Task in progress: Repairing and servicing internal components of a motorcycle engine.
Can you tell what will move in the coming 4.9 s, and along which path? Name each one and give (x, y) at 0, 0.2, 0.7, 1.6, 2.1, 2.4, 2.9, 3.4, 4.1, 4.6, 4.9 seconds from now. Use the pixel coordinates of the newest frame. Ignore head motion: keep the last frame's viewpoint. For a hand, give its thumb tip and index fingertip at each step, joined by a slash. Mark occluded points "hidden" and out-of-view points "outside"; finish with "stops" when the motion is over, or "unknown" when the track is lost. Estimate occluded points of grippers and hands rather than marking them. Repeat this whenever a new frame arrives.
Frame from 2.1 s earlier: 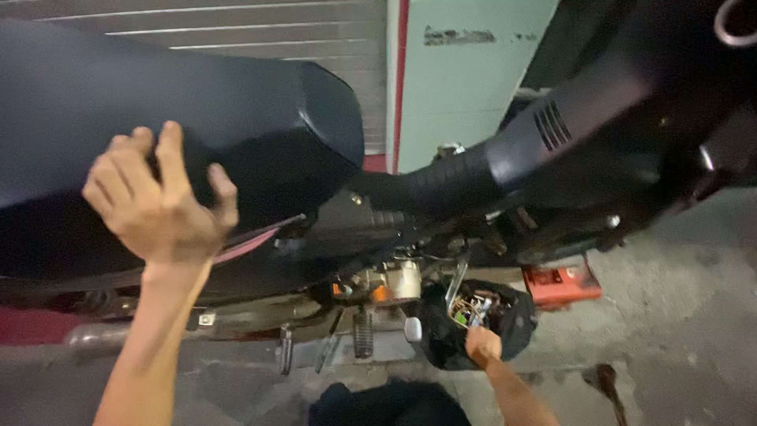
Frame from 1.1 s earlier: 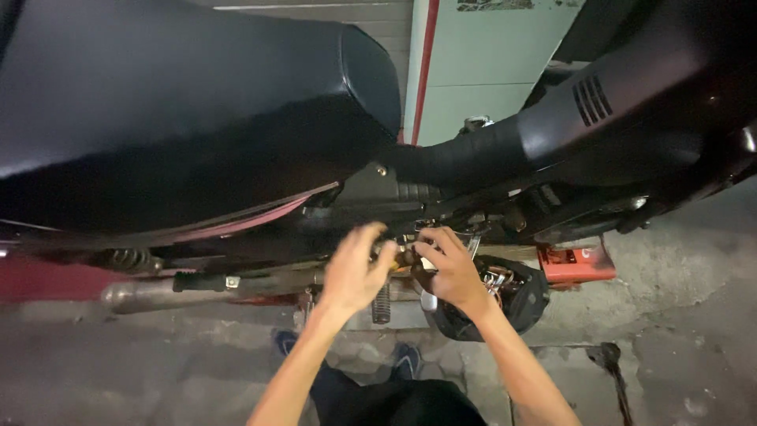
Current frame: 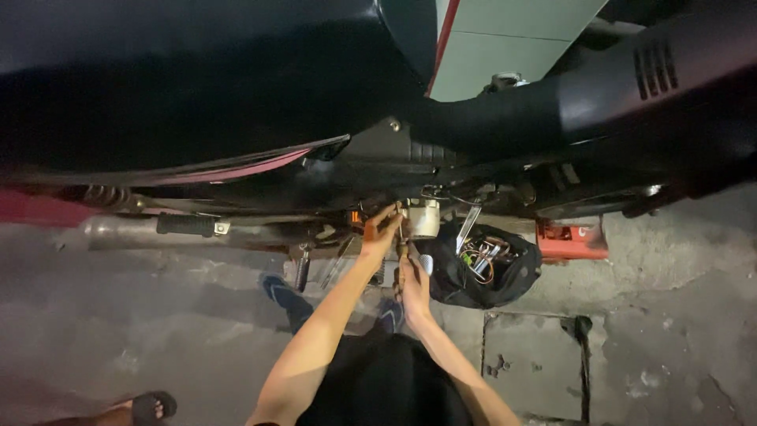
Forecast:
amber-handled screwdriver: (402, 263) (401, 261) (399, 268) (407, 270) (401, 281) (397, 280) (398, 265) (396, 265) (399, 270) stops
left hand: (400, 217)/(396, 207) (400, 216)/(395, 207) (400, 212)/(394, 214) (398, 218)/(407, 218) (400, 219)/(403, 218) (398, 223)/(399, 216) (389, 212)/(398, 228) (405, 233)/(390, 228) (400, 227)/(395, 212) (396, 230)/(389, 222) (404, 226)/(392, 223)
right hand: (404, 262)/(401, 255) (404, 259)/(399, 254) (411, 272)/(411, 264) (408, 280)/(420, 259) (405, 272)/(398, 271) (402, 268)/(389, 272) (401, 284)/(408, 269) (388, 264)/(407, 245) (398, 266)/(401, 239) (401, 240)/(394, 242) (401, 242)/(398, 229)

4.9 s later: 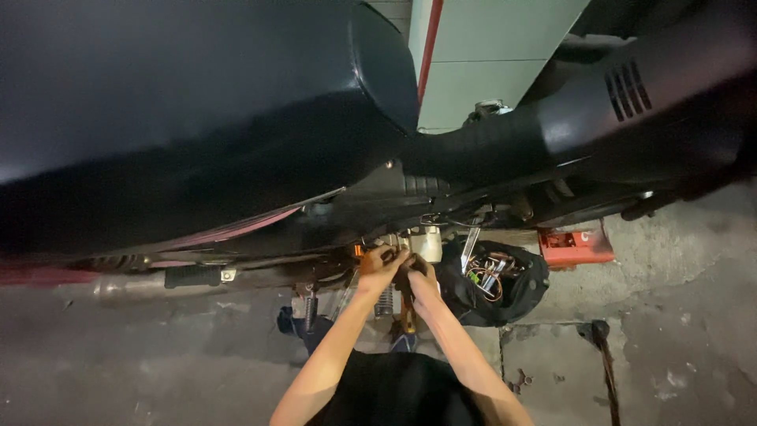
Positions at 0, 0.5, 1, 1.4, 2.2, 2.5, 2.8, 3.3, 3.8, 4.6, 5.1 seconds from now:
right hand: (404, 268)/(400, 256) (406, 264)/(396, 258) (404, 264)/(397, 263) (415, 270)/(405, 267) (404, 267)/(401, 260) (405, 265)/(402, 256) (405, 271)/(409, 256) (406, 267)/(408, 263) (407, 273)/(400, 269) (413, 269)/(406, 264) (414, 269)/(411, 267)

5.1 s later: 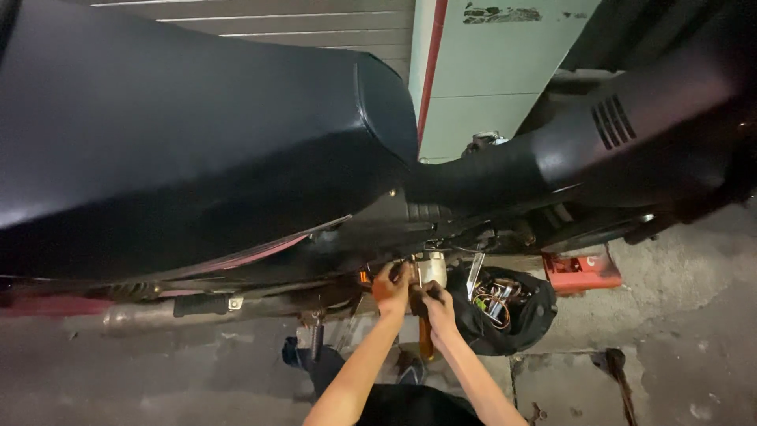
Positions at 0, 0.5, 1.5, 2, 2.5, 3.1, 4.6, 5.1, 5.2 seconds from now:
amber-handled screwdriver: (423, 327) (421, 331) (414, 331) (412, 326) (416, 327) (416, 329) (411, 329) (425, 348) (431, 352)
left hand: (411, 262)/(396, 263) (396, 260)/(397, 264) (395, 256)/(400, 259) (395, 258)/(399, 259) (405, 260)/(393, 259) (405, 264)/(397, 263) (401, 313)/(399, 312) (363, 289)/(364, 258) (360, 287)/(362, 260)
right hand: (419, 288)/(416, 285) (410, 291)/(405, 279) (404, 284)/(397, 280) (412, 284)/(413, 271) (412, 284)/(409, 273) (412, 286)/(406, 275) (405, 322)/(401, 315) (409, 346)/(407, 349) (400, 336)/(400, 340)

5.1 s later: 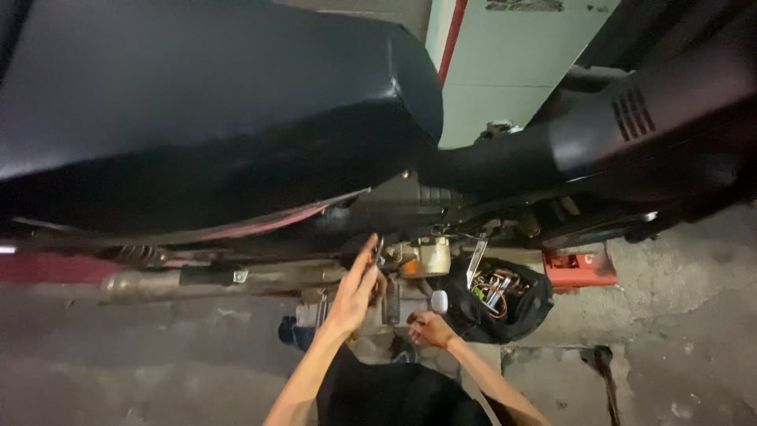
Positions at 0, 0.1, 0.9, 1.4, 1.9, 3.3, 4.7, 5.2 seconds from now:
amber-handled screwdriver: (431, 331) (435, 336) hidden hidden hidden hidden (433, 313) (458, 217)
black plastic side cover: (335, 232) (335, 232) (335, 232) (335, 232) (335, 232) (335, 232) (335, 232) (352, 218)
left hand: (378, 264)/(380, 234) (375, 263)/(377, 236) (364, 282)/(357, 285) (373, 285)/(362, 292) (364, 275)/(365, 292) (334, 277)/(341, 303) (251, 217)/(227, 232) (251, 207)/(218, 216)
right hand: (415, 328)/(412, 331) (405, 319)/(405, 322) (436, 291)/(432, 290) (455, 301)/(446, 298) (443, 291)/(441, 285) (462, 305)/(455, 302) (426, 280)/(420, 282) (457, 209)/(452, 206)

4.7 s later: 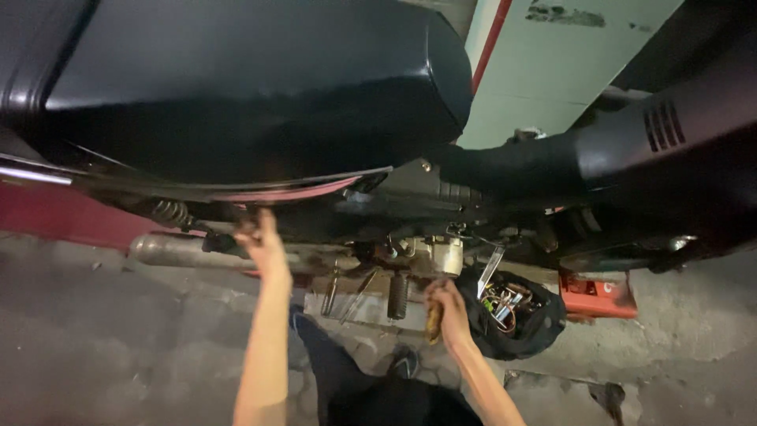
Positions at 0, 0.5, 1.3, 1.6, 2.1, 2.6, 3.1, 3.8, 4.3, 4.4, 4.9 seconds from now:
amber-handled screwdriver: (434, 322) (468, 230) (487, 230) (486, 218) (466, 232) (465, 229) (468, 237) (491, 303) (462, 275) (445, 267) (455, 262)
black plastic side cover: (352, 220) (366, 216) (377, 218) (380, 203) (363, 203) (355, 216) (351, 212) (336, 236) (322, 242) (319, 237) (336, 231)
left hand: (269, 207)/(245, 220) (269, 200)/(237, 206) (257, 212)/(249, 208) (257, 223)/(250, 217) (262, 227)/(219, 227) (257, 285)/(244, 281) (246, 280)/(241, 282) (233, 310)/(225, 301) (239, 311)/(219, 288) (238, 307)/(221, 287) (260, 294)/(249, 275)
right hand: (431, 289)/(424, 290) (468, 222)/(464, 219) (491, 210)/(485, 202) (464, 199)/(479, 198) (452, 212)/(490, 213) (455, 219)/(488, 214) (450, 221)/(487, 225) (488, 279)/(489, 276) (445, 292)/(447, 283) (431, 283)/(439, 267) (433, 276)/(443, 278)

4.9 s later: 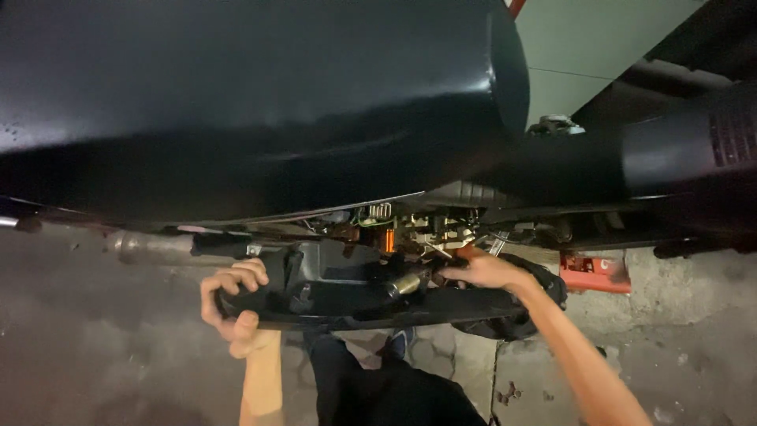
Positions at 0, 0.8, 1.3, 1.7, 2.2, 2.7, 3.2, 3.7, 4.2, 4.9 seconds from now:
amber-handled screwdriver: (464, 257) (487, 281) (485, 275) (484, 276) (483, 278) (488, 291) (497, 319) (471, 265) (456, 259) (448, 323)
black plastic side cover: (361, 296) (372, 272) (372, 269) (369, 264) (369, 266) (366, 275) (365, 289) (357, 304) (352, 304) (308, 326)
left hand: (250, 311)/(236, 284) (262, 278)/(251, 272) (260, 277)/(249, 275) (259, 267)/(242, 253) (403, 273)/(378, 239) (401, 289)/(385, 273) (398, 316)/(384, 304) (380, 332)/(365, 322) (377, 337)/(363, 326) (270, 355)/(243, 340)
right hand: (440, 272)/(448, 271) (496, 250)/(497, 243) (488, 245)/(493, 236) (484, 243)/(488, 242) (483, 247)/(487, 251) (492, 259)/(491, 258) (491, 291)/(494, 285) (445, 276)/(447, 269) (440, 267)/(441, 249) (438, 308)/(443, 294)

